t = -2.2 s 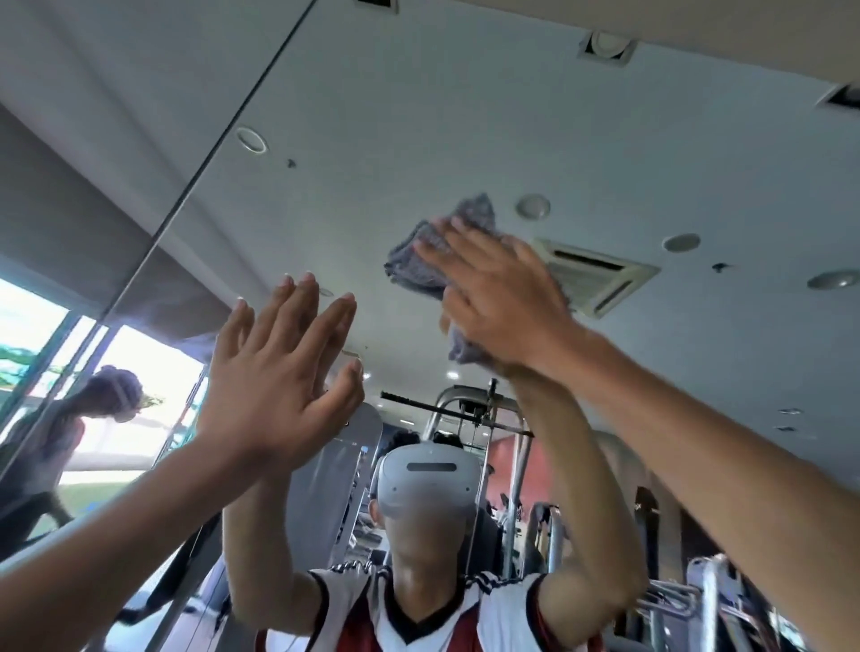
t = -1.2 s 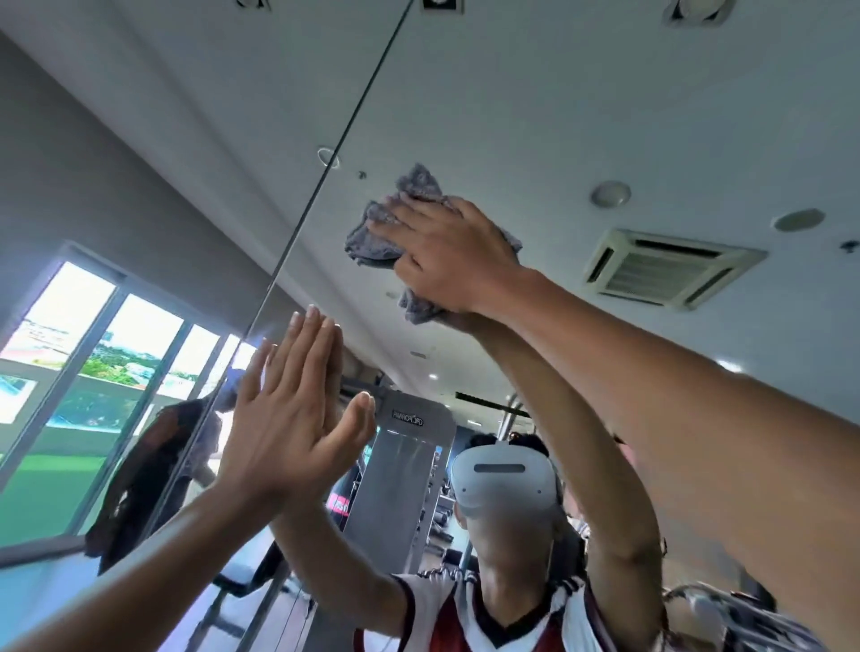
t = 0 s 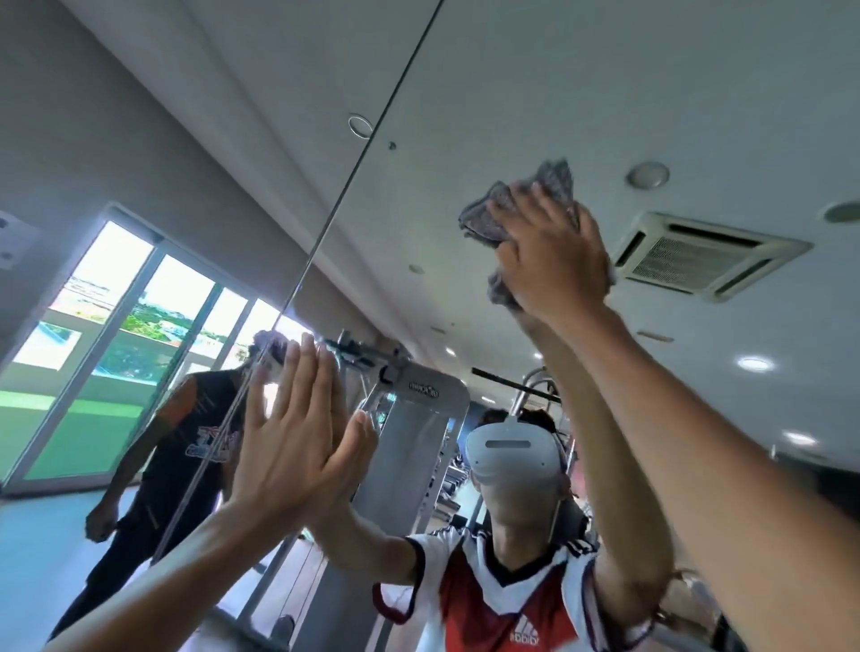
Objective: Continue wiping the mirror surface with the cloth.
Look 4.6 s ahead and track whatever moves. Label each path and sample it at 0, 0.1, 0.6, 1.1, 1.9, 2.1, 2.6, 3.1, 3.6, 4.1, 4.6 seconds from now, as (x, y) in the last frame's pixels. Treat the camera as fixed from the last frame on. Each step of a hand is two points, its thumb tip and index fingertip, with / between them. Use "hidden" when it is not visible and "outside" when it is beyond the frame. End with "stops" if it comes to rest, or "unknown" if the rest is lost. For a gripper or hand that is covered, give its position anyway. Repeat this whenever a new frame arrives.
gray cleaning cloth: (521, 222) (486, 255) (548, 300) (672, 326) outside outside outside outside outside outside outside
left hand: (360, 408)/(319, 347) (376, 409)/(331, 347) (406, 434)/(370, 377) (537, 460)/(504, 391) (749, 526)/(697, 438) (801, 528)/(734, 438) outside/(835, 478) outside outside outside outside
right hand: (506, 235)/(495, 196) (460, 286)/(447, 245) (535, 337)/(506, 288) (652, 368)/(632, 306) outside outside outside outside outside outside outside

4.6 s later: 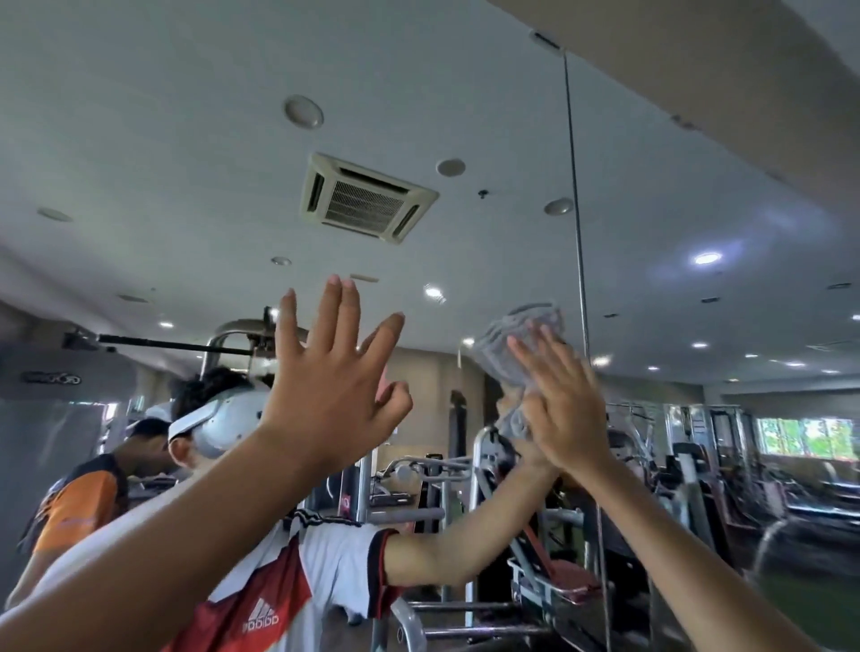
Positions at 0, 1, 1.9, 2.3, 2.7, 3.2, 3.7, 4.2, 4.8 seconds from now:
gray cleaning cloth: (521, 352) (566, 413) (473, 444) (341, 456) (287, 413) (197, 382) (59, 410) outside outside
left hand: (394, 377)/(376, 316) (417, 432)/(411, 367) (237, 477)/(238, 408) (155, 499)/(164, 411) (69, 522)/(93, 424) outside outside outside outside
right hand: (531, 382)/(516, 330) (563, 432)/(564, 385) (456, 470)/(463, 415) (325, 510)/(329, 438) (246, 445)/(274, 378) (140, 416)/(176, 338) outside/(46, 361) outside outside

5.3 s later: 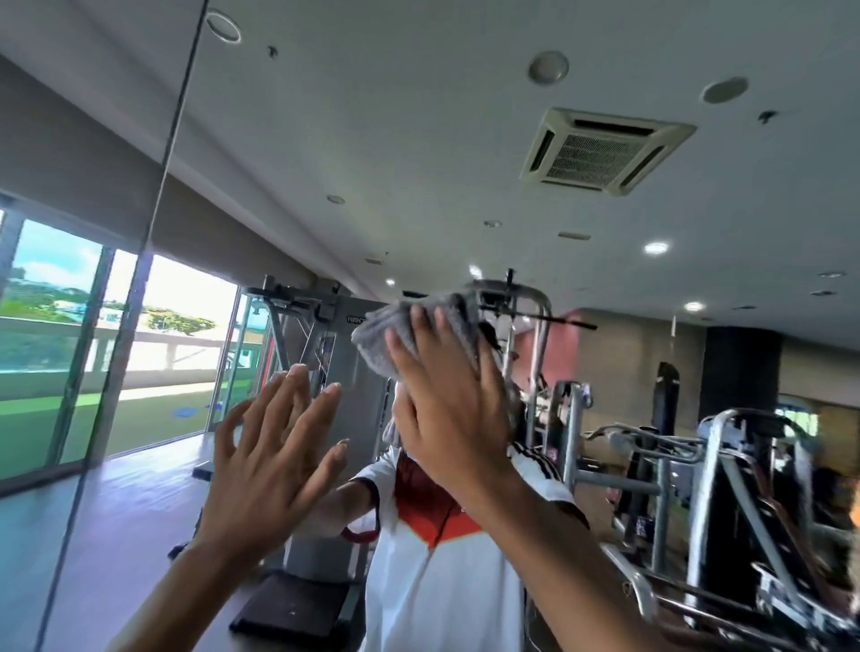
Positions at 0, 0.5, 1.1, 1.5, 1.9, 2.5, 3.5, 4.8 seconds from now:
gray cleaning cloth: (419, 340) (356, 333) (228, 392) (199, 286) (218, 254) (244, 270) (515, 337) (810, 466)
left hand: (337, 443)/(330, 384) (240, 462)/(220, 409) (165, 468)/(133, 420) (163, 477)/(111, 432) (166, 480)/(107, 439) (165, 480)/(102, 435) (382, 479)/(316, 434) (632, 509)/(590, 443)
right hand: (407, 378)/(400, 325) (351, 372)/(341, 315) (225, 433)/(183, 397) (173, 341)/(150, 274) (204, 300)/(177, 242) (233, 311)/(203, 252) (499, 381)/(491, 326) (804, 508)/(794, 446)

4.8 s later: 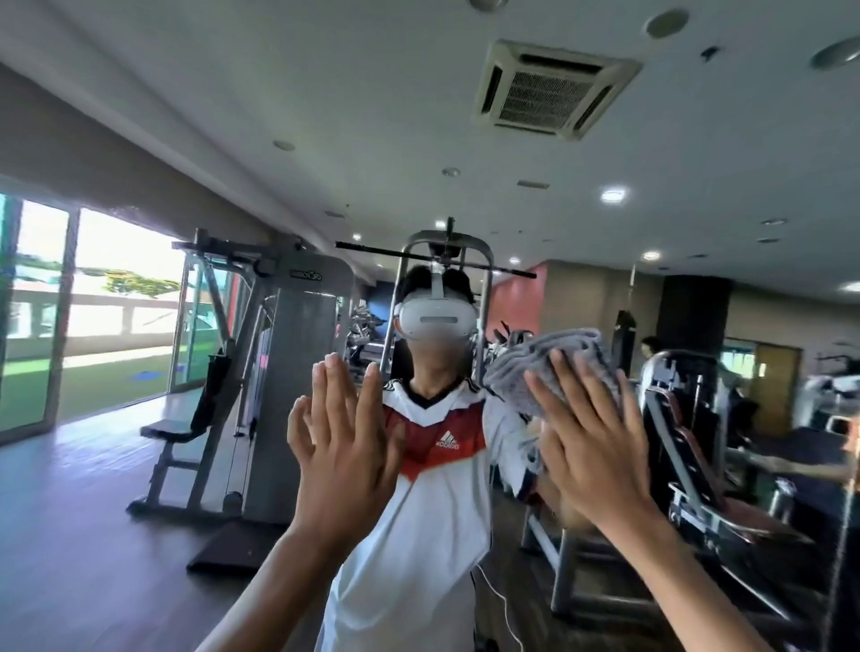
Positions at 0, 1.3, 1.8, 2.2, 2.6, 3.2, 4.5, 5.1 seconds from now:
gray cleaning cloth: (551, 376) (738, 469) (763, 524) (741, 515) (714, 485) (553, 530) (387, 427) (272, 450)
left hand: (393, 421)/(364, 365) (593, 515)/(600, 459) (589, 525)/(594, 472) (582, 547)/(592, 492) (525, 548)/(526, 487) (430, 549)/(434, 497) (128, 522)/(126, 461) (62, 538)/(62, 474)
right hand: (544, 413)/(538, 360) (719, 502)/(728, 452) (741, 550)/(752, 504) (705, 536)/(727, 489) (670, 489)/(707, 452) (536, 564)/(538, 511) (352, 443)/(373, 393) (240, 478)/(245, 423)

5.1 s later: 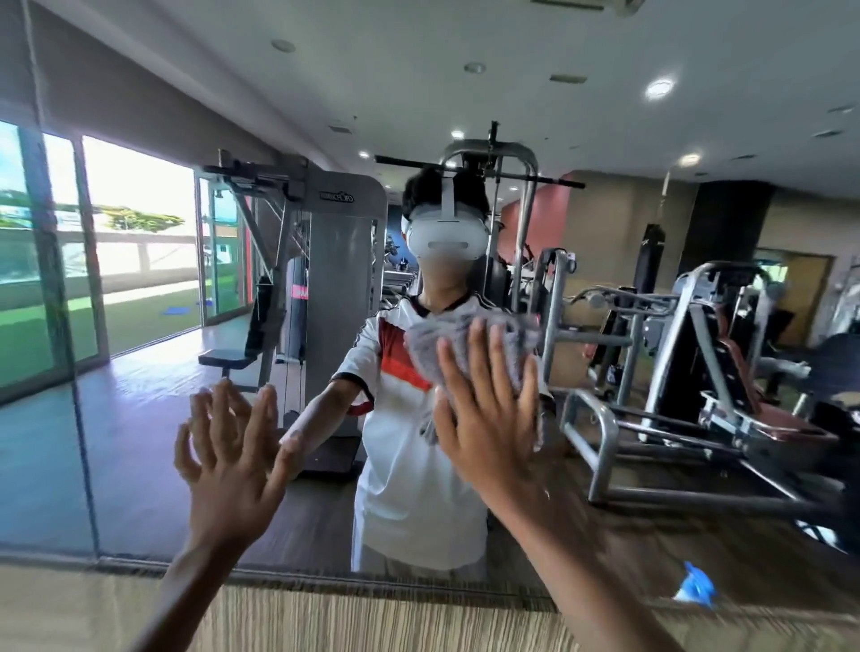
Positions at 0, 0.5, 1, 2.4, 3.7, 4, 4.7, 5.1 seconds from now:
gray cleaning cloth: (474, 354) (436, 332) (303, 338) (182, 376) (765, 532) outside (725, 576) (470, 529)
left hand: (289, 438)/(266, 384) (268, 452)/(251, 401) (261, 453)/(248, 400) (131, 610)/(80, 563) (559, 541)/(519, 472) (645, 558)/(625, 485) (525, 590)/(489, 536) (326, 583)/(266, 552)
right hand: (443, 381)/(446, 329) (405, 361)/(409, 308) (287, 373)/(271, 323) (168, 406)/(143, 375) (756, 552)/(747, 510) outside (712, 569)/(754, 579) (460, 586)/(454, 526)

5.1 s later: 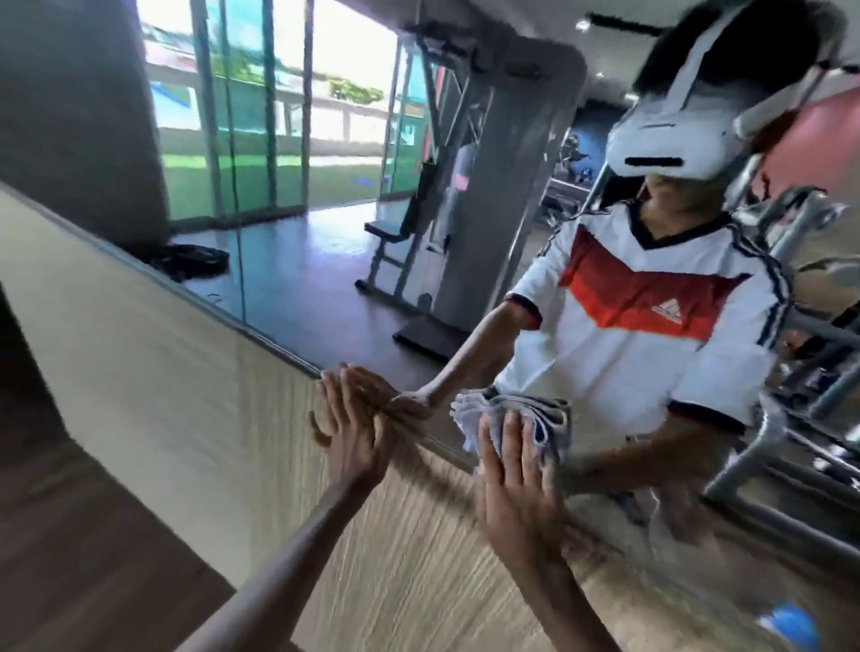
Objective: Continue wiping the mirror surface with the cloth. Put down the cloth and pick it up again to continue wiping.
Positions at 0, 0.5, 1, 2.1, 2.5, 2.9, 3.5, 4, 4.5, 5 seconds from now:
gray cleaning cloth: (513, 423) (256, 311) (317, 348) outside outside outside outside hidden hidden hidden
left hand: (376, 410)/(339, 367) (219, 342)/(210, 315) (263, 348)/(239, 324) (776, 624)/(786, 529) (748, 649)/(759, 565) outside outside unknown
right hand: (485, 465)/(498, 414) (237, 356)/(222, 313) (317, 396)/(307, 363) outside outside outside outside unknown

